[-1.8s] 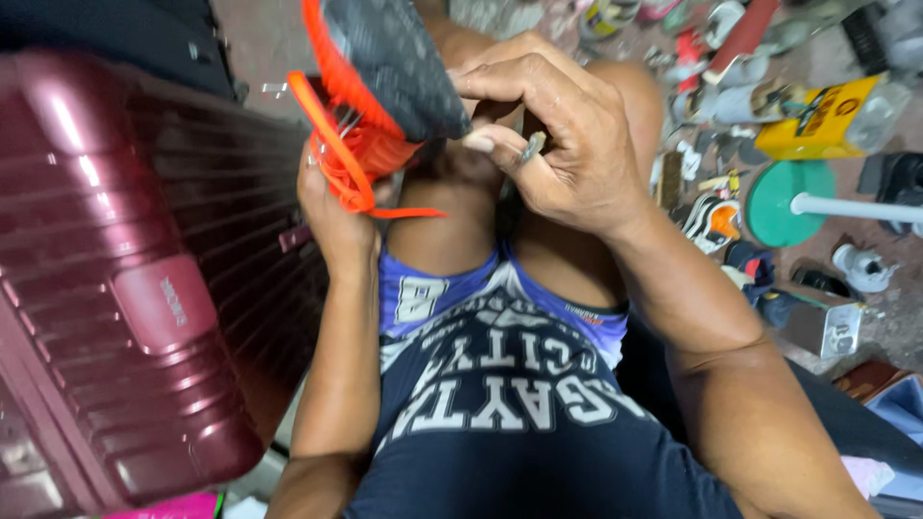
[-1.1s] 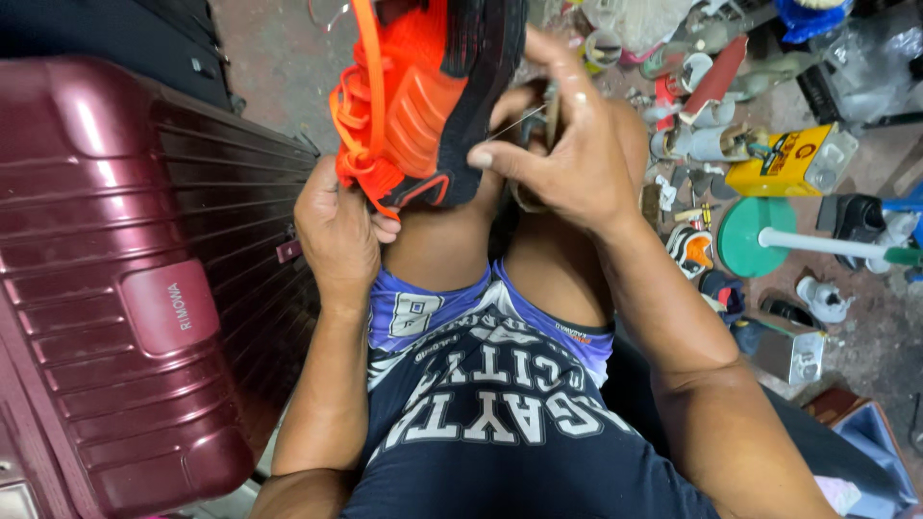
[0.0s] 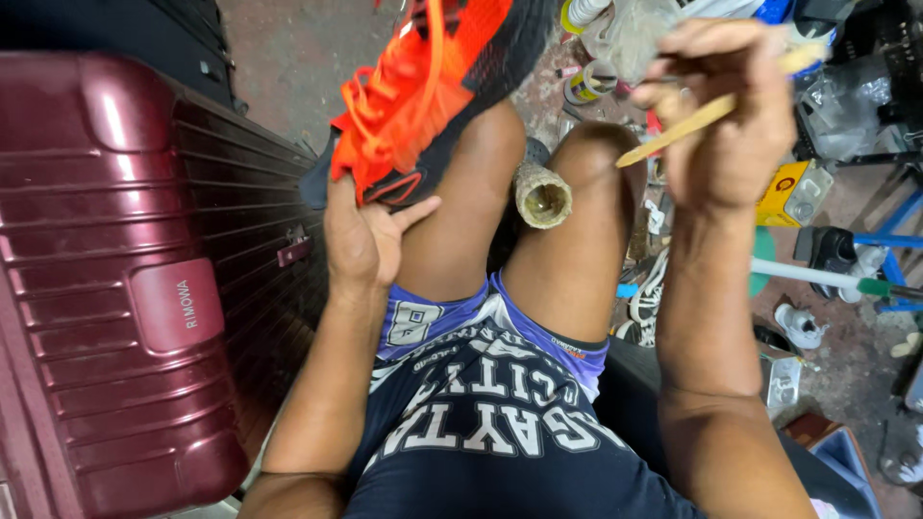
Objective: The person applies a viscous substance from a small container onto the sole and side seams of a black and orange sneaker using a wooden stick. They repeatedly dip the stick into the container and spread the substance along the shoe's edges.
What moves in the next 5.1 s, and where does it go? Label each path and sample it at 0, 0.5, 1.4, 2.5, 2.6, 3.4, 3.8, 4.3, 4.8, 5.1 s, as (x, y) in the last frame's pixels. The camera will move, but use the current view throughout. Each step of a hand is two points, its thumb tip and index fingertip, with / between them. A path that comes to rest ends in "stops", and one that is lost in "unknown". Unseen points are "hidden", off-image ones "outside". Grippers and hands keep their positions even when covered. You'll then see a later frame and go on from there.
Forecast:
black and orange sneaker: (425, 87) (434, 110) (425, 211) (360, 234) (359, 238) (387, 212) (356, 209) (339, 209) (351, 206) (353, 205)
wooden stick: (721, 105) (686, 144) (565, 119) (571, 214) (569, 216) (589, 192) (595, 190) (564, 210) (558, 218) (565, 210)
left hand: (339, 168)/(367, 136) (334, 165)/(340, 135) (316, 240)/(271, 164) (243, 196)/(290, 117) (244, 196)/(294, 118) (260, 159)/(245, 116) (253, 153)/(221, 114) (271, 150)/(240, 118) (283, 150)/(249, 123) (284, 150)/(246, 125)
right hand: (767, 50)/(684, 67) (693, 133)/(687, 142) (613, 130)/(576, 112) (562, 222)/(569, 205) (563, 222)/(568, 207) (590, 181)/(592, 181) (619, 166)/(606, 178) (555, 206)/(561, 201) (545, 213)/(552, 203) (555, 204)/(561, 197)

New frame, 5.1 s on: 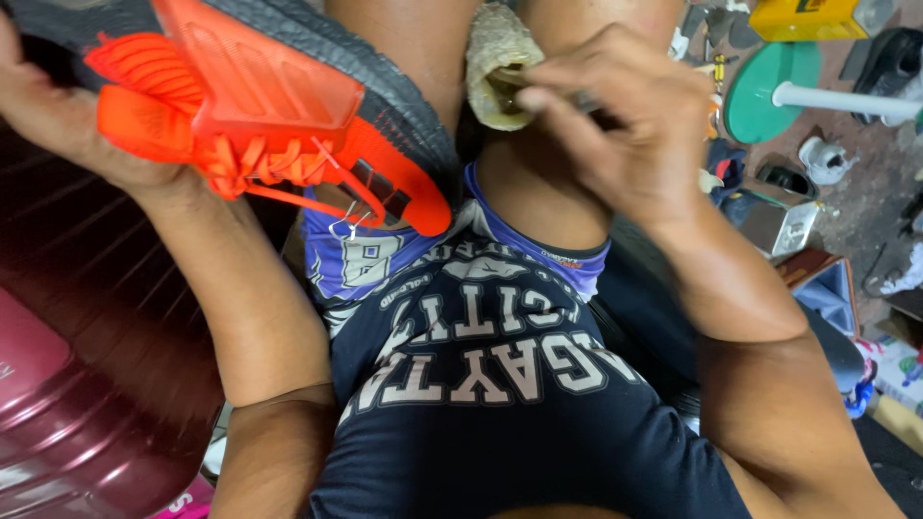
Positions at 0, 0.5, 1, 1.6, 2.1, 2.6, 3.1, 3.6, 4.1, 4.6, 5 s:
black and orange sneaker: (257, 98) (265, 82) (259, 72) (253, 81) (250, 92) (249, 82) (264, 80) stops
wooden stick: (555, 92) (542, 104) (526, 118) (472, 147) (463, 169) (444, 152) (447, 137) (460, 148) (495, 187) (477, 186) (438, 152)
left hand: (109, 20)/outside (122, 37)/outside (43, 43)/outside (67, 28)/outside (60, 55)/outside (37, 54)/outside (119, 49)/(3, 3) (125, 45)/(6, 3) (93, 72)/outside (112, 45)/(32, 12) (128, 50)/(37, 5)
right hand: (540, 83)/(550, 71) (896, 74)/(853, 104) (554, 117)/(558, 93) (491, 165)/(493, 153) (460, 200)/(464, 176) (443, 196)/(443, 168) (454, 170)/(447, 146) (469, 182)/(467, 161) (510, 215)/(515, 186) (480, 201)/(470, 183) (446, 190)/(436, 169)

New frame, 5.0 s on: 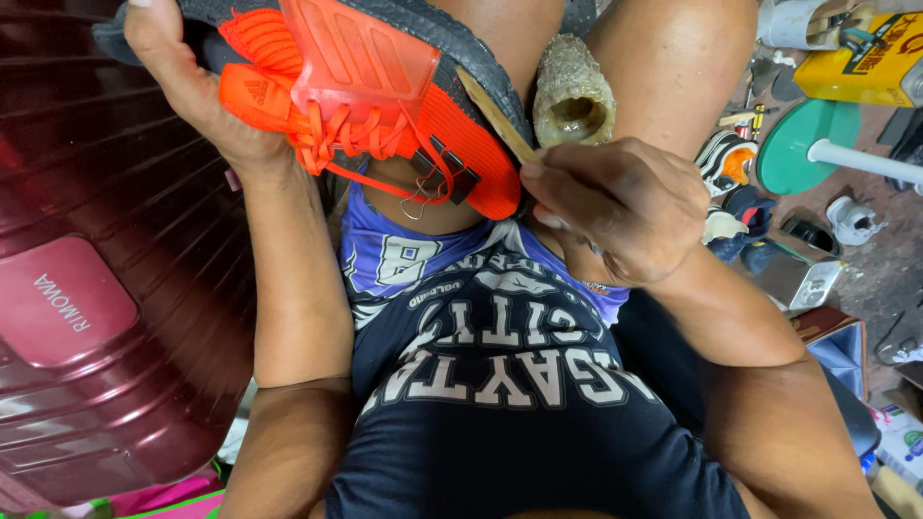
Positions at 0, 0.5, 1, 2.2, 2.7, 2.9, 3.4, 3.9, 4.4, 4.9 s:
black and orange sneaker: (349, 75) (357, 74) (344, 86) (320, 89) (340, 73) (345, 74) (349, 73) (352, 71) (356, 76) (341, 89)
wooden stick: (531, 159) (534, 161) (652, 192) (738, 123) (584, 158) (562, 148) (535, 152) (559, 148) (549, 150) (547, 170)
left hand: (242, 30)/outside (255, 22)/outside (240, 24)/outside (144, 42)/outside (212, 24)/outside (228, 28)/outside (244, 24)/outside (247, 27)/(189, 0) (253, 27)/outside (216, 32)/outside
right hand: (528, 195)/(530, 173) (537, 195)/(536, 173) (710, 211)/(690, 195) (804, 116)/(785, 117) (628, 180)/(633, 163) (590, 162)/(601, 153) (551, 174)/(563, 169) (580, 153)/(585, 146) (569, 164)/(576, 158) (559, 196)/(559, 183)

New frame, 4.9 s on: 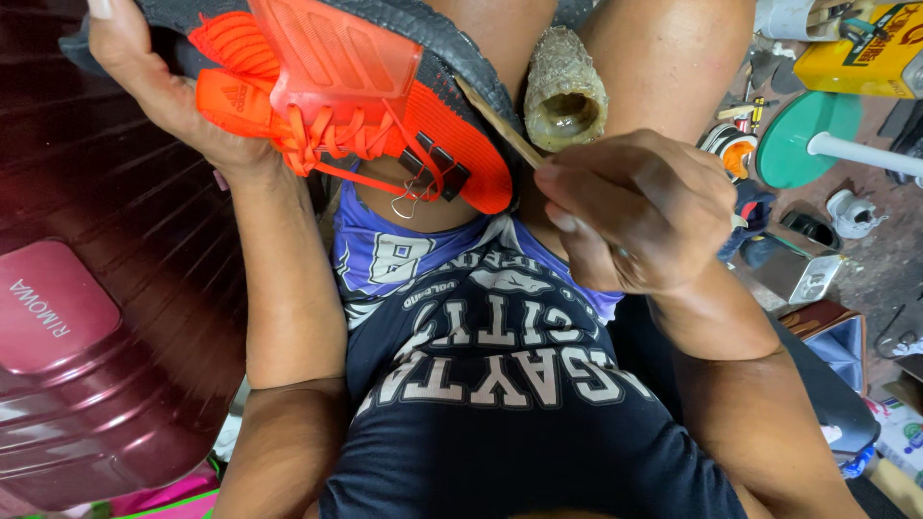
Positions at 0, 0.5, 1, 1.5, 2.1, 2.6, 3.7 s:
black and orange sneaker: (329, 79) (295, 77) (298, 82) (297, 85) (258, 89) (251, 80) (305, 69)
wooden stick: (537, 161) (739, 112) (636, 209) (662, 104) (659, 139) (600, 121) (754, 141)
left hand: (198, 21)/outside (156, 25)/outside (141, 45)/outside (137, 51)/(117, 4) (150, 25)/outside (153, 10)/outside (107, 29)/outside
right hand: (549, 187)/(550, 174) (735, 112)/(739, 104) (633, 207)/(647, 192) (677, 103)/(683, 109) (656, 136)/(675, 125) (603, 141)/(606, 123) (790, 162)/(790, 148)

